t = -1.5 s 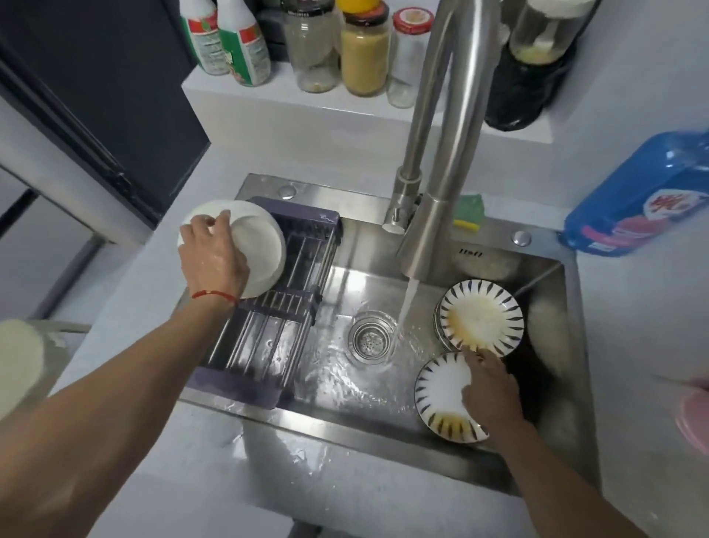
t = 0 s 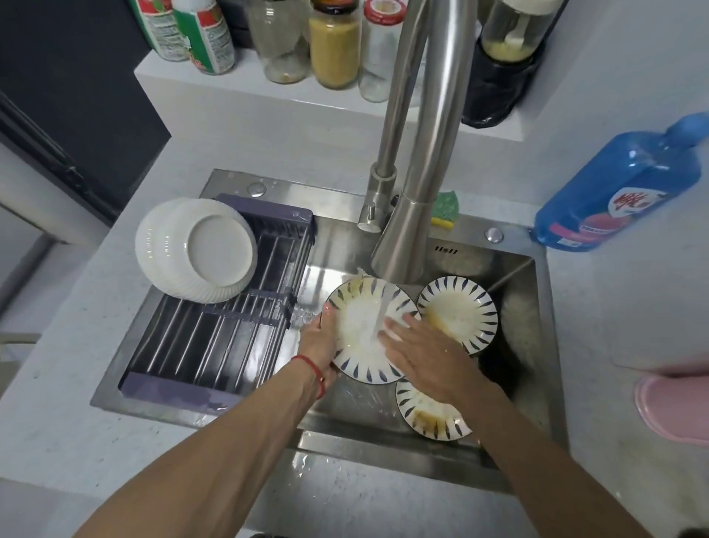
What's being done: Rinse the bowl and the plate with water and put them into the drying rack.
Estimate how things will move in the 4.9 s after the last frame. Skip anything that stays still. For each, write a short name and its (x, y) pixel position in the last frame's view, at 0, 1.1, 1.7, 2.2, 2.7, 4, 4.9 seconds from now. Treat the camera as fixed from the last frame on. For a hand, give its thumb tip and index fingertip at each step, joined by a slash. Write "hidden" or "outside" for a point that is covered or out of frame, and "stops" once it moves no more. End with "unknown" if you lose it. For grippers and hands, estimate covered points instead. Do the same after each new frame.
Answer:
white bowl with blue striped rim: (371, 329) (368, 318) (372, 334) (372, 336) (367, 336) (393, 314) (383, 308)
left hand: (327, 303)/(347, 318) (366, 278)/(352, 289) (366, 318)/(342, 321) (384, 343)/(375, 324) (363, 313)/(349, 297) (337, 300)/(360, 310) (396, 276)/(365, 292)
right hand: (390, 348)/(380, 327) (369, 332)/(364, 326) (405, 322)/(400, 325) (364, 295)/(371, 301) (398, 302)/(382, 320) (356, 319)/(361, 284) (383, 332)/(372, 328)

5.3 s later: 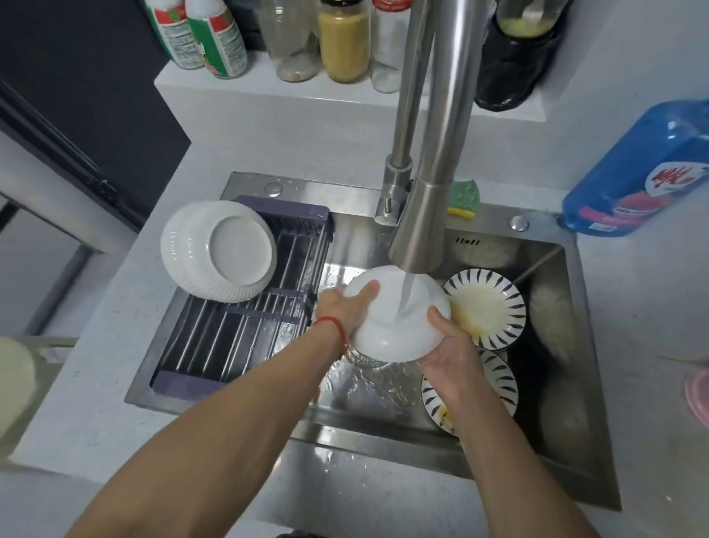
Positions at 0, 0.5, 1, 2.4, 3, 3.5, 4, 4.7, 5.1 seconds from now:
white bowl with blue striped rim: (395, 314) (387, 316) (373, 311) (239, 250) stops
white bowl with blue striped rim: (472, 390) (472, 390) (472, 390) (464, 396) (396, 329) (394, 308) (400, 313) (410, 336) (399, 338)
left hand: (382, 280)/(357, 294) (389, 326)/(386, 297) (372, 303)/(344, 283) (355, 352)/(365, 332) (358, 299)/(374, 331) (350, 288)/(381, 318) (352, 299)/(383, 331) (397, 298)/(384, 291) (394, 330)/(372, 318)
right hand: (424, 310)/(417, 303) (383, 264)/(389, 270) (417, 299)/(411, 305) (486, 368)/(474, 350) (418, 324)/(427, 288) (392, 309)/(412, 283) (361, 321)/(361, 289) (410, 335)/(407, 337) (429, 315)/(422, 332)

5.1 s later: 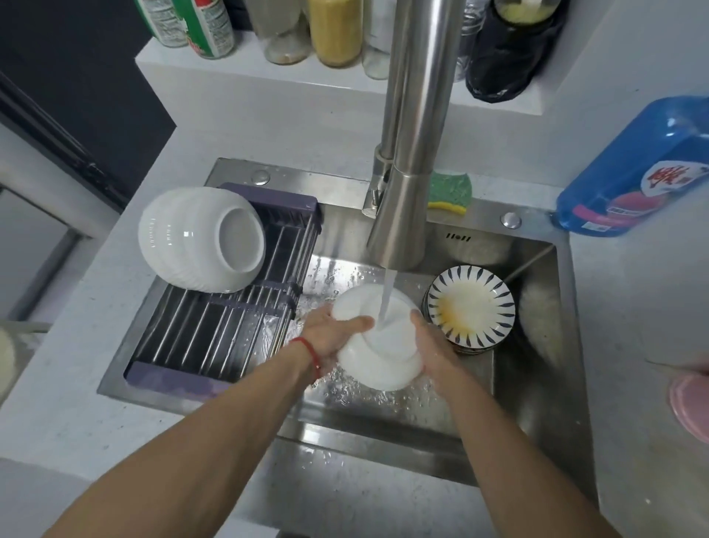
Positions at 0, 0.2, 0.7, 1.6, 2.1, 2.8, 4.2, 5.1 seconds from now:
white bowl with blue striped rim: (379, 336) (373, 336) (379, 333) (391, 321) (393, 314) (371, 323) (380, 317) (231, 242)
left hand: (377, 326)/(357, 313) (386, 324)/(376, 312) (381, 328)/(364, 303) (342, 305)/(369, 309) (337, 294)/(366, 306) (325, 293)/(340, 318) (389, 324)/(379, 306) (239, 227)/(204, 214)
right hand: (415, 312)/(408, 329) (358, 293)/(376, 284) (400, 281)/(396, 314) (368, 318)/(382, 281) (348, 336)/(337, 304) (412, 370)/(377, 336) (388, 269)/(380, 287) (383, 318)/(365, 322)

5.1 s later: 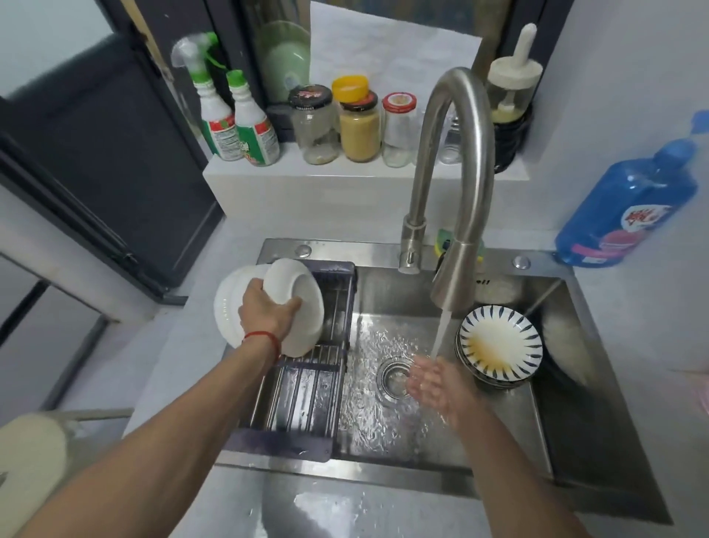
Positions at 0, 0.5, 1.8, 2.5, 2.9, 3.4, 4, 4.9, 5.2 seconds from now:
white bowl with blue striped rim: (294, 307) (283, 307) (253, 310) stops
white bowl with blue striped rim: (501, 343) (501, 343) (471, 352) (421, 365) (417, 362) (439, 356) (426, 380) (429, 363) (423, 366)
left hand: (303, 294)/(272, 287) (289, 294)/(260, 283) (422, 374)/(424, 384) (383, 353)/(394, 370) (371, 355)/(390, 366) (431, 335)/(411, 326) (437, 376)/(416, 355) (409, 349)/(390, 364) (404, 328)/(420, 348)
right hand: (430, 360)/(414, 366) (465, 384)/(460, 386) (502, 382)/(505, 365) (405, 413)/(386, 384) (415, 426)/(394, 391) (435, 376)/(431, 372) (440, 332)/(430, 343) (444, 361)/(445, 354) (423, 385)/(416, 368)

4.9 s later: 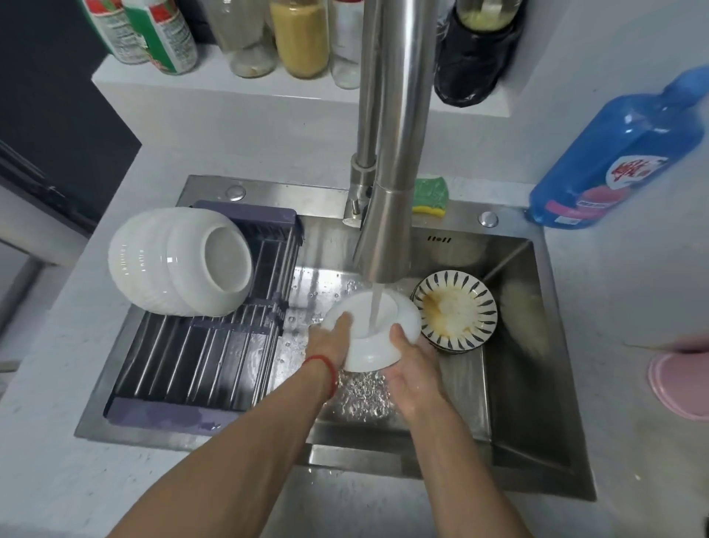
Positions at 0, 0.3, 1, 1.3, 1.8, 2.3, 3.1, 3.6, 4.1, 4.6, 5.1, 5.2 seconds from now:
white bowl with blue striped rim: (372, 329) (363, 334) (389, 323) (377, 323) (377, 320) (395, 328) (383, 336) (378, 342) (393, 324) (355, 299) (383, 310) (376, 304)
left hand: (352, 313)/(333, 327) (346, 290)/(364, 312) (338, 303)/(354, 317) (336, 291)/(341, 329) (331, 286)/(335, 321) (376, 306)/(369, 295) (385, 334)/(377, 318) (386, 335)/(367, 314) (367, 301)/(378, 317) (353, 325)/(351, 306) (373, 335)/(375, 309) (359, 333)/(363, 309)
right hand: (388, 329)/(391, 319) (362, 355)/(356, 335) (377, 324)/(386, 288) (383, 333)/(393, 295) (415, 378)/(383, 329) (389, 338)/(381, 325) (361, 298)/(368, 306) (387, 280)/(381, 297) (418, 295)/(415, 310) (345, 260)/(364, 277) (417, 274)/(402, 289) (409, 278)/(393, 292)

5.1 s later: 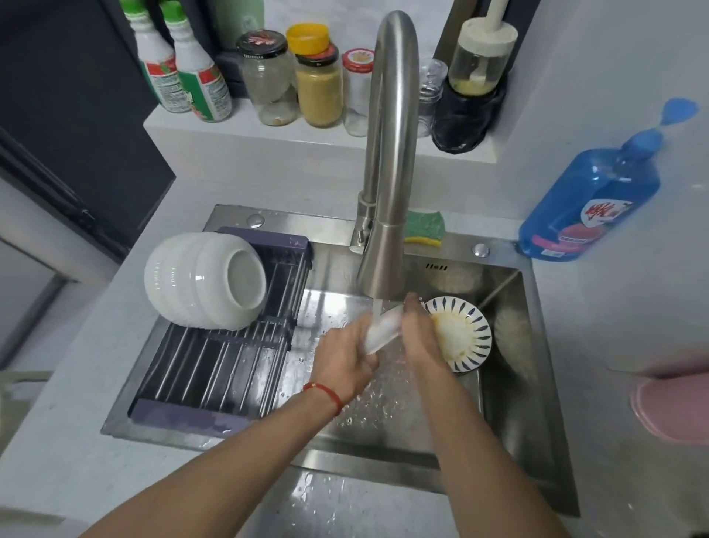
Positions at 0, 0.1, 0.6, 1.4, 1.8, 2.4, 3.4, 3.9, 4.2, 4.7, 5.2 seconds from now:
white bowl with blue striped rim: (383, 329) (377, 323) (244, 273) (241, 281) stops
white bowl with blue striped rim: (455, 334) (455, 334) (455, 334) (451, 331) (454, 332) (408, 331) (356, 336) (349, 345) (353, 352) (381, 342) (358, 360)
left hand: (373, 350)/(375, 326) (360, 347)/(365, 326) (244, 270)/(221, 253) (282, 319)/(285, 307) (327, 387)/(333, 381) (357, 340)/(361, 351) (305, 327)/(330, 340) (306, 328)/(326, 340) (305, 330)/(329, 344) (351, 309)/(346, 326) (369, 357)/(351, 336)
right hand: (414, 296)/(401, 311) (407, 300)/(393, 313) (376, 332)/(355, 343) (448, 359)/(449, 361) (461, 351)/(464, 348) (439, 359)/(444, 342) (336, 393)/(322, 365) (365, 401)/(344, 369) (379, 395)/(344, 362) (388, 337)/(386, 330) (389, 329)/(382, 338)

